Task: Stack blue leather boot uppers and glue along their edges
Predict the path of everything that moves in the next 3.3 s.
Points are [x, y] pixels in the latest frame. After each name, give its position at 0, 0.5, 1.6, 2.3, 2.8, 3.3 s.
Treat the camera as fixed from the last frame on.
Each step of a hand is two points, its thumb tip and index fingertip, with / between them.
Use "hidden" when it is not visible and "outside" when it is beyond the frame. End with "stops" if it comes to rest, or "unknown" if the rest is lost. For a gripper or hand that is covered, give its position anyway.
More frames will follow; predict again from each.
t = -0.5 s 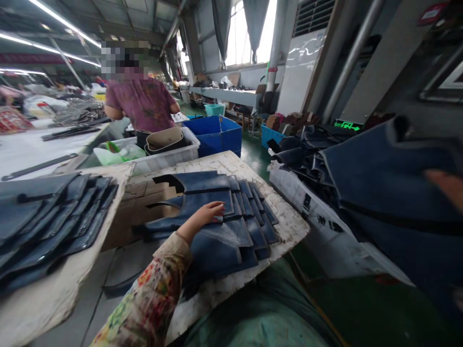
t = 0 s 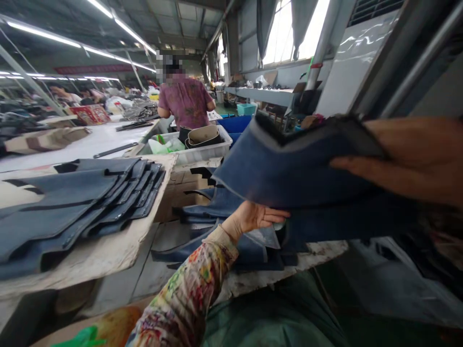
blue leather boot upper: [311, 183] [267, 165] [221, 214] [230, 217] [225, 218] [231, 215]
left hand: [264, 192]/[287, 207] [231, 157]/[231, 143] [166, 143]/[172, 137] [232, 208]/[232, 207] [228, 208]/[229, 209] [229, 207]/[229, 208]
right hand: [347, 170]/[318, 169] [346, 139]/[295, 127] [259, 240]/[254, 234] [260, 239]/[253, 233] [260, 242]/[252, 231] [270, 245]/[260, 238]

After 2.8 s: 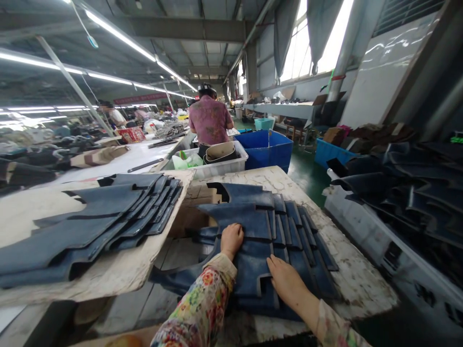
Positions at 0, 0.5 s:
right hand: [276, 275]/[267, 259] [287, 282]/[276, 270]

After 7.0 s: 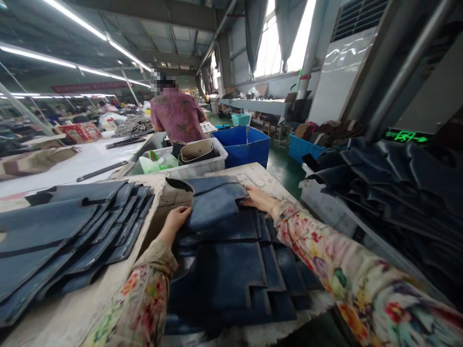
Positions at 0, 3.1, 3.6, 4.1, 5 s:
blue leather boot upper: hidden [235, 189] [239, 227] [206, 233] [212, 237]
right hand: [242, 190]/[238, 191] [276, 155]/[271, 163] [266, 224]/[262, 227] [236, 248]/[234, 234] [239, 256]/[236, 242]

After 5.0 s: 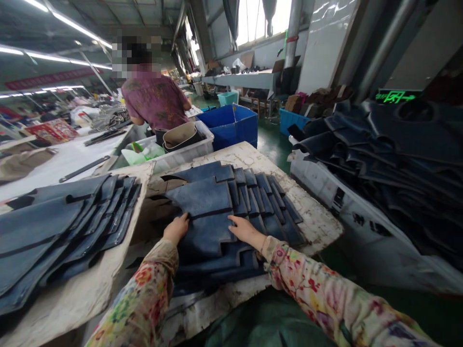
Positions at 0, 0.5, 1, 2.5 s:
left hand: [189, 219]/[188, 212] [184, 225]/[178, 233] [194, 224]/[189, 224] [223, 214]/[222, 208]
right hand: [230, 227]/[227, 216] [232, 225]/[228, 216] [232, 227]/[229, 216] [239, 206]/[237, 199]

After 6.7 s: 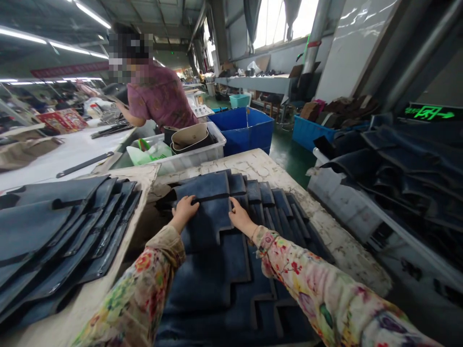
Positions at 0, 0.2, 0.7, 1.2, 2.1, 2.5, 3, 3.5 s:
left hand: [198, 201]/[195, 194] [215, 206]/[212, 198] [231, 237]/[233, 216] [221, 236]/[231, 221] [233, 236]/[236, 224] [225, 234]/[229, 220] stops
right hand: [231, 213]/[229, 198] [235, 212]/[231, 200] [237, 216]/[232, 204] [234, 218]/[230, 206] [211, 179]/[210, 181] [221, 180]/[221, 179] [203, 183]/[201, 179] [225, 183]/[226, 173]

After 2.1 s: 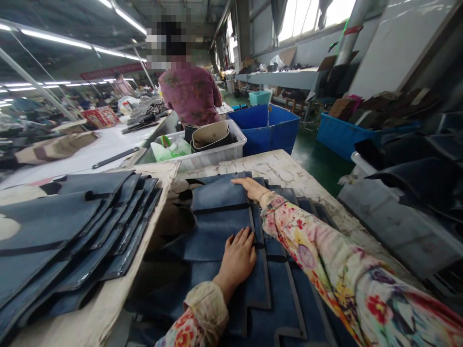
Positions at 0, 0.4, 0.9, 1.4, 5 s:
left hand: [253, 248]/[256, 233] [244, 243]/[249, 228] [245, 243]/[249, 228] [246, 245]/[252, 229] [200, 329]/[202, 297]
right hand: [232, 182]/[230, 183] [241, 183]/[240, 182] [223, 185]/[221, 180] [245, 186]/[246, 175] unknown

